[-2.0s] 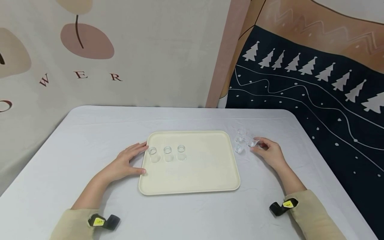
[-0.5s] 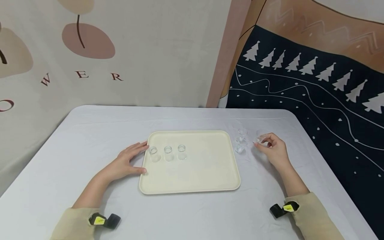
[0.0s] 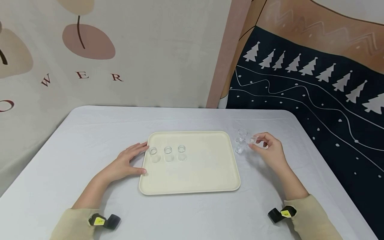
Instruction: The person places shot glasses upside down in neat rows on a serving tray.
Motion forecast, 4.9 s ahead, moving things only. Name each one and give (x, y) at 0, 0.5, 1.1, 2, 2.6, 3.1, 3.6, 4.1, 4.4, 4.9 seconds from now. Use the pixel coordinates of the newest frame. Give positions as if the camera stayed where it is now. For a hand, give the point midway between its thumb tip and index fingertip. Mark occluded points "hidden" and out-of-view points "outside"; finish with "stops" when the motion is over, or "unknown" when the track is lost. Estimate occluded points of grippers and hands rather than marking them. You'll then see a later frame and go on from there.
clear shot glass: (250, 139) (238, 139) (219, 138) (206, 142) (199, 150) (197, 152) stops
right hand: (247, 142) (235, 140) (219, 138) (198, 139) (191, 147) (189, 149) (192, 148) (209, 144) (222, 141) (237, 139)

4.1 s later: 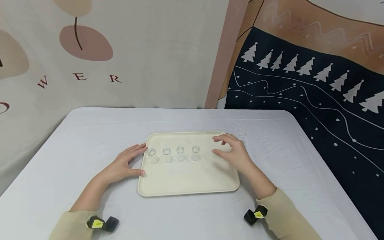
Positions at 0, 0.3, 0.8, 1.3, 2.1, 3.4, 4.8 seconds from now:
clear shot glass: (239, 146) (239, 146) (239, 146) (239, 146) (240, 147) (238, 143) (213, 150)
right hand: (208, 145) (220, 141) (236, 139) (238, 142) (234, 151) (235, 148) (207, 147)

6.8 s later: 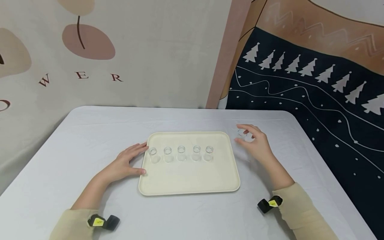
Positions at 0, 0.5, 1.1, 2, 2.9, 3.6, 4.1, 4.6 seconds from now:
clear shot glass: (241, 136) (241, 136) (242, 137) (244, 138) (238, 138) (232, 145) (226, 152) hidden
right hand: (231, 133) (238, 131) (235, 137) (236, 140) (237, 138) (227, 143) (220, 148) unknown

